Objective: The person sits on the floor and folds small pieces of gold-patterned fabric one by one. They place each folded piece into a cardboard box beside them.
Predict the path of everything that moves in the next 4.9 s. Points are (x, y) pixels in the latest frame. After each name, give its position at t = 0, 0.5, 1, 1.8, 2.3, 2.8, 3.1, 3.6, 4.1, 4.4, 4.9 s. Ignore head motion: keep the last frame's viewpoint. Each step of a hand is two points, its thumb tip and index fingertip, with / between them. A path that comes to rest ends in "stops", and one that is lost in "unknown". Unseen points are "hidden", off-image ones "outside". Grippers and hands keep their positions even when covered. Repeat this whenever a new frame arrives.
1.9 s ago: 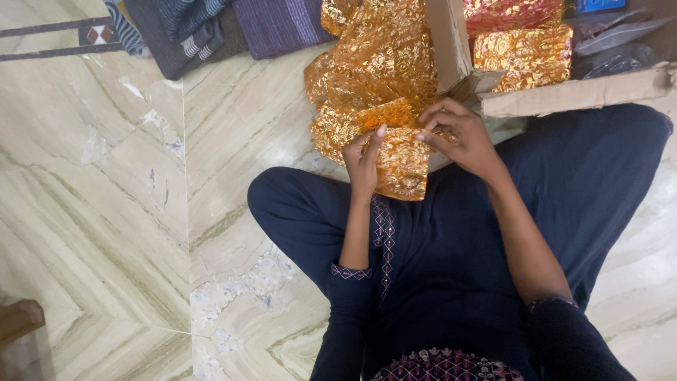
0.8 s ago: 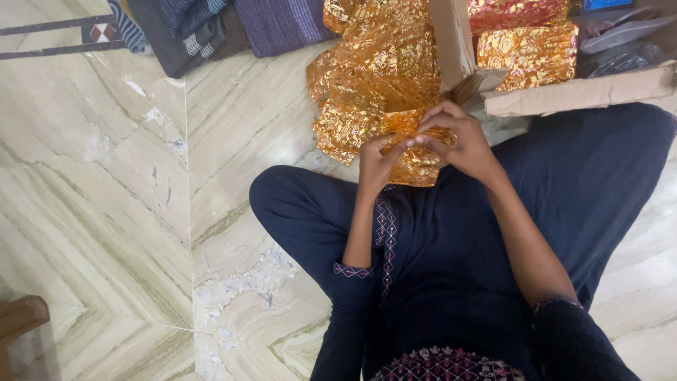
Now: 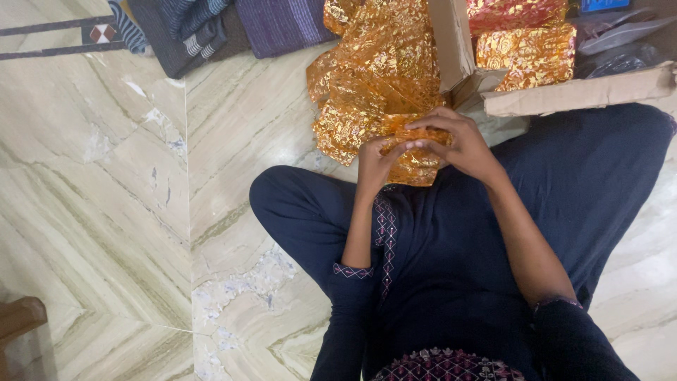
gold-patterned orange fabric bundle: (415, 144) (408, 149) (411, 147) (391, 134) (391, 127) (387, 130) (392, 129) (400, 133) (397, 133) (385, 128) (378, 140)
left hand: (410, 144)/(410, 138) (370, 126)/(401, 131) (409, 141)/(410, 143) (383, 129)/(384, 123) (383, 127)/(355, 101) (385, 136)/(356, 104) (392, 140)/(371, 109) (395, 144)/(390, 119) (386, 134)/(384, 118) (369, 122)/(355, 107) (350, 129)/(350, 124)
right hand: (420, 144)/(412, 126) (421, 140)/(421, 124) (417, 134)/(419, 116) (396, 140)/(424, 101) (392, 146)/(421, 111) (393, 145)/(419, 125) (402, 141)/(431, 106) (404, 142)/(430, 102) (400, 144)/(427, 97) (389, 149)/(412, 121) (380, 163)/(398, 129)

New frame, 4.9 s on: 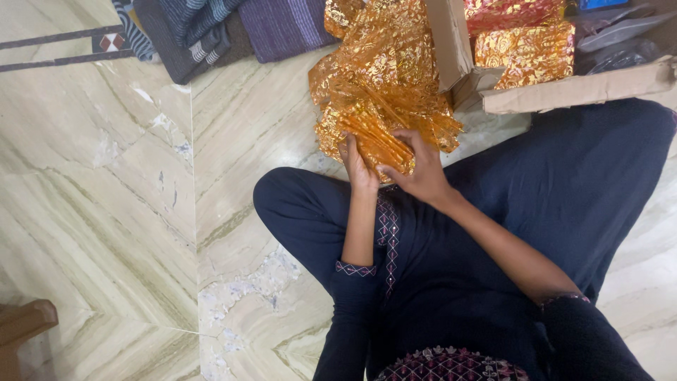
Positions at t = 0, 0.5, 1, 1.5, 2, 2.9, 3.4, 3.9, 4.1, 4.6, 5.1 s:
gold-patterned orange fabric bundle: (379, 144) (382, 134) (391, 126) (382, 172) (387, 142) (411, 132) outside outside outside outside outside
left hand: (351, 134)/(351, 129) (350, 146)/(328, 114) (390, 178)/(353, 161) (345, 163)/(363, 107) (352, 134)/(360, 116) (391, 116)/(374, 102) (389, 105)/(393, 102) (394, 95)/(399, 94) (395, 95)/(401, 93) (398, 92)/(403, 91) (402, 90)/(407, 88)
right hand: (381, 167)/(397, 134) (404, 158)/(412, 144) (412, 149)/(423, 138) (397, 189)/(398, 177) (407, 142)/(411, 129) (424, 127)/(421, 111) outside outside outside outside outside

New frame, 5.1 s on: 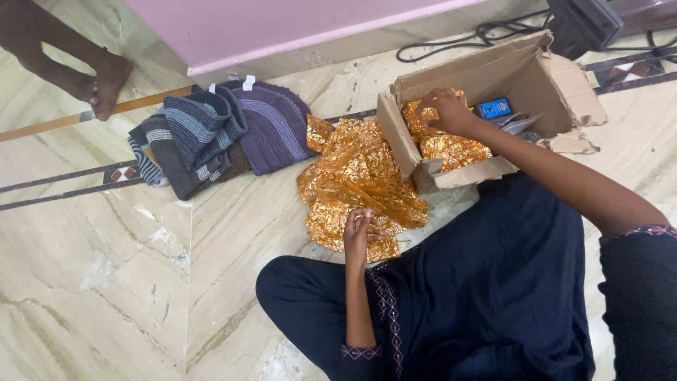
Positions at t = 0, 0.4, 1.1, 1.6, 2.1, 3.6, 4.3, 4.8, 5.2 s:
gold-patterned orange fabric pieces: hidden hidden hidden hidden hidden (368, 225) (364, 224) (363, 231) (330, 231)
left hand: (368, 212)/(370, 212) (366, 212)/(369, 211) (364, 212)/(366, 211) (363, 211)/(369, 213) (363, 213)/(368, 215) (335, 223)/(339, 217) (360, 227)/(358, 240) (346, 226)/(345, 240) (315, 232)/(315, 231)
right hand: (429, 127)/(419, 114) (422, 139)/(408, 126) (468, 93)/(476, 95) (456, 100)/(464, 123) (455, 90)/(462, 110) (377, 225)/(380, 229) (375, 237)/(380, 242) (380, 233)/(380, 236) (412, 246)/(391, 249)

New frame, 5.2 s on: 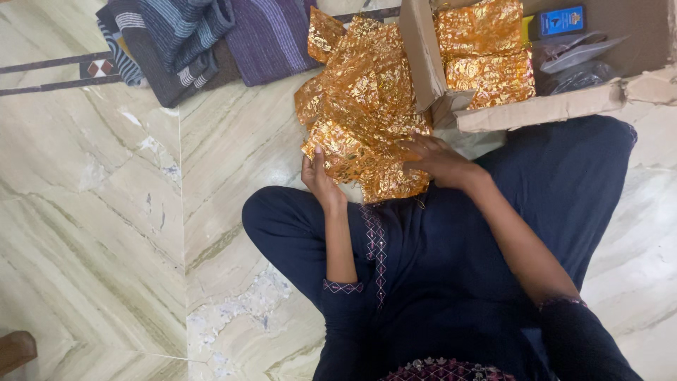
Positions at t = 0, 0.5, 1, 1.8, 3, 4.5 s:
gold-patterned orange fabric pieces: (336, 148) (341, 153) (367, 142) (393, 163) (390, 164) (397, 158)
left hand: (318, 148)/(318, 145) (325, 149)/(306, 139) (364, 146)/(356, 133) (383, 162)/(381, 156) (385, 165)/(374, 157) (388, 166)/(388, 142)
right hand: (430, 172)/(405, 171) (407, 157)/(403, 153) (408, 146)/(407, 142) (399, 168)/(394, 154) (405, 161)/(408, 153) (420, 136)/(417, 125)

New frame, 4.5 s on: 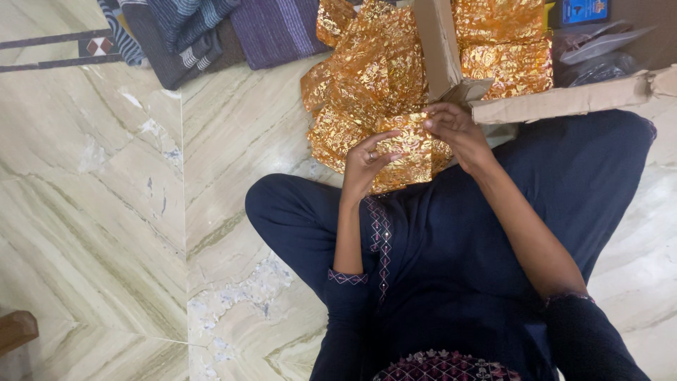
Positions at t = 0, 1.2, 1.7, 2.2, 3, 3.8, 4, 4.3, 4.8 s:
gold-patterned orange fabric pieces: (404, 148) (350, 142) (352, 134) (390, 147) (390, 152) (388, 150) (389, 149) (387, 148) (383, 148)
left hand: (395, 156)/(395, 131) (361, 144)/(352, 122) (363, 137)/(361, 128) (385, 147)/(386, 152) (381, 146)/(381, 138) (387, 161)/(388, 135) (383, 163)/(388, 135) (377, 158)/(380, 132) (375, 156)/(371, 131)
right hand: (429, 126)/(427, 113) (429, 137)/(428, 116) (420, 146)/(419, 134) (415, 144)/(418, 121) (410, 159)/(407, 149) (408, 166)/(401, 160) (411, 166)/(397, 159) (411, 164)/(406, 158) (411, 164)/(410, 152)

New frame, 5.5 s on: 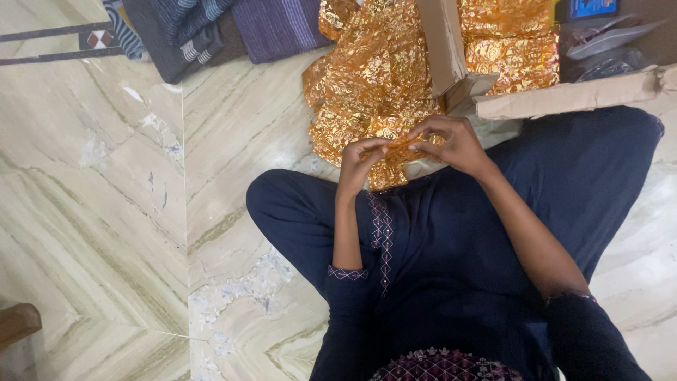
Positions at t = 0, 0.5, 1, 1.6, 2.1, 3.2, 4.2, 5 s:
gold-patterned orange fabric pieces: (398, 148) (399, 140) (402, 138) (401, 137) (404, 138) (385, 132) (393, 130) (387, 130)
left hand: (385, 149)/(390, 141) (372, 135)/(375, 152) (402, 143)/(387, 117) (402, 148)/(377, 106) (407, 148)/(382, 105) (379, 130)/(354, 106) (396, 150)/(394, 125) (391, 144)/(371, 106)
right hand: (412, 148)/(412, 137) (414, 137)/(419, 123) (418, 131)/(426, 120) (414, 136)/(421, 116) (417, 132)/(426, 118) (402, 144)/(407, 133) (410, 140)/(412, 134) (403, 153)/(405, 127)

